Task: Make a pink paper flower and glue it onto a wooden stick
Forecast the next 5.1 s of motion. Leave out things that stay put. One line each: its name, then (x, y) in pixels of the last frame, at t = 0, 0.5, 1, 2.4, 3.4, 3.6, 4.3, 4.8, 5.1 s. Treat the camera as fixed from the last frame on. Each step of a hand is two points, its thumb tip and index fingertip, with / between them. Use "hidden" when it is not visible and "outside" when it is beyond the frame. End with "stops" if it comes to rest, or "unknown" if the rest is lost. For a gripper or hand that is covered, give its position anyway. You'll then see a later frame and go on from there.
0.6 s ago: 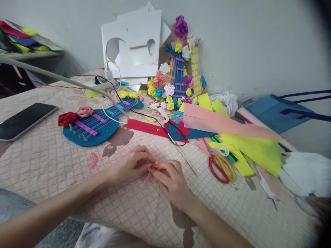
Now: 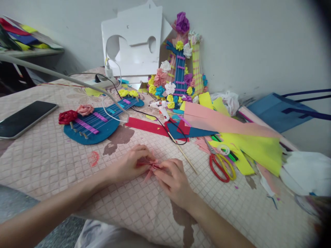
left hand: (150, 165)/(155, 164) (151, 165)/(154, 164) (151, 165)/(154, 164) (152, 165)/(155, 163) (147, 154)/(151, 149) (146, 148)/(147, 146) (153, 136)/(148, 142) (149, 130)/(142, 139) (147, 130)/(139, 138)
right hand: (159, 178)/(151, 172) (158, 167)/(155, 168) (167, 160)/(162, 161) (188, 155)/(188, 157) (188, 156)/(188, 158) (188, 155)/(188, 158) (190, 155)/(191, 157) (186, 155)/(188, 158) (186, 155)/(187, 155)

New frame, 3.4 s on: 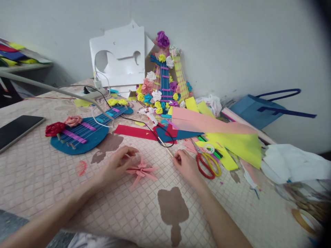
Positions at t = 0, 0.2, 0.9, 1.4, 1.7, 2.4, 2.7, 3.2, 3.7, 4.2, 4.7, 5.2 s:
pink paper flower: (141, 170) (141, 171) (141, 171) (141, 171) (141, 171) (141, 171) (141, 171) (141, 171) (141, 171) (148, 164) (148, 161) (153, 164)
wooden stick: (170, 152) (170, 151) (172, 150) (169, 151) (169, 151) (170, 151) (171, 152) (176, 156) (159, 158) (165, 148) stops
left hand: (134, 159)/(138, 154) (133, 153)/(135, 151) (142, 142)/(136, 147) (137, 136)/(130, 145) (135, 137)/(128, 145) (133, 138)/(125, 146) (134, 139)/(127, 146) (134, 142)/(132, 145) (141, 158)/(144, 160) (141, 154)/(143, 155) (142, 157)/(144, 157) (146, 164)/(145, 163)
right hand: (175, 158)/(176, 160) (176, 157)/(176, 160) (178, 157)/(178, 159) (174, 158)/(176, 160) (174, 158)/(175, 157) (176, 157)/(176, 159) (179, 160)/(179, 162) (185, 163)/(184, 164) (163, 169)/(161, 165) (167, 156)/(165, 155) (167, 157)/(164, 156) (170, 158)/(167, 154)

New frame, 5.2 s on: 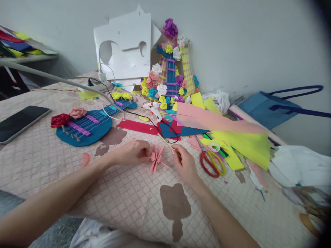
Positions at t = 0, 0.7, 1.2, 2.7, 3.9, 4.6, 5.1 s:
wooden stick: (170, 146) (161, 162) (159, 169) (162, 174) stops
left hand: (149, 158)/(148, 157) (151, 162)/(151, 161) (144, 175)/(147, 166) (152, 175)/(155, 175) (154, 177)/(156, 177) (151, 175)/(153, 177) (153, 175)/(152, 177)
right hand: (175, 153)/(171, 150) (162, 169)/(164, 168) (162, 174)/(159, 173) (164, 174)/(164, 175) (164, 175)/(164, 176) (164, 175)/(164, 176) (160, 177)/(159, 176)

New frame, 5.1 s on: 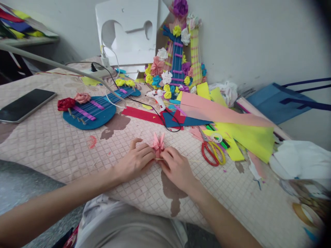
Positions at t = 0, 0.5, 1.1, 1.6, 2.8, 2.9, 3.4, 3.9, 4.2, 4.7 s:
pink paper flower: (159, 147) (159, 147) (158, 148) (159, 148) (158, 150) (157, 150) (157, 152) stops
wooden stick: (162, 159) (161, 160) (163, 160) (163, 161) (161, 159) (162, 160) (163, 159) (162, 160) (160, 159) (188, 158)
right hand: (162, 161)/(160, 160) (163, 161)/(160, 161) (161, 161)/(160, 162) (160, 160)/(159, 161) (160, 160)/(158, 160) (160, 161)/(159, 161) (160, 161)/(159, 160) (161, 161)/(159, 161) (161, 160)/(159, 162) (155, 164)/(160, 168)

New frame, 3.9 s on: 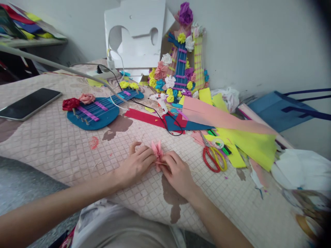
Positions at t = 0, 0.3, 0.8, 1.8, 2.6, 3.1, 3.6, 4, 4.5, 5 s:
pink paper flower: (158, 156) (158, 155) (157, 156) (155, 159) (154, 160) stops
wooden stick: (163, 163) (161, 162) (190, 163) (160, 164) (158, 166) (157, 166) (157, 166) (189, 169) (187, 168) (166, 169)
left hand: (156, 162)/(155, 164) (155, 162)/(155, 164) (154, 162)/(154, 165) (151, 163)/(153, 166) (150, 166)/(153, 167) stops
right hand: (162, 164)/(160, 165) (162, 164)/(160, 165) (156, 168)/(161, 171) (160, 166)/(157, 165) (159, 167)/(156, 168) (157, 167)/(156, 167) (157, 167)/(156, 167) (157, 167)/(156, 167) (157, 167)/(155, 168) (171, 171)/(169, 168)

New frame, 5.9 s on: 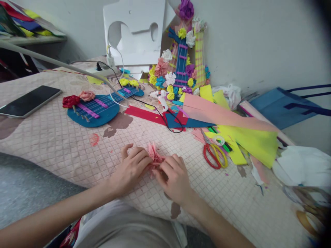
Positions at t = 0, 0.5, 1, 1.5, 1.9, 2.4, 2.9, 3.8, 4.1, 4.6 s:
pink paper flower: (155, 157) (156, 158) (155, 160) (155, 159) (154, 161) (157, 160) (157, 160) (147, 158) stops
wooden stick: (159, 164) (159, 164) (159, 166) (189, 171) (187, 170) (171, 167) (183, 165) (195, 152) stops
white hot glue gun: (161, 97) (161, 97) (161, 97) (161, 97) (161, 97) (161, 97) (161, 97) (161, 97) (158, 95) (178, 109)
left hand: (152, 164)/(153, 165) (152, 163)/(153, 164) (153, 165)/(154, 165) (154, 165)/(154, 165) (153, 164)/(155, 167) (154, 166)/(157, 166) (154, 164)/(156, 164) (143, 161)/(145, 162) (142, 160)/(145, 162) (139, 159)/(145, 162)
right hand: (154, 169)/(158, 172) (156, 173)/(158, 177) (160, 165)/(158, 166) (158, 166)/(158, 167) (158, 167)/(157, 168) (179, 171)/(175, 168) (201, 171)/(197, 168) (182, 124)/(182, 121) (156, 103)/(162, 102) (176, 119)/(177, 118)

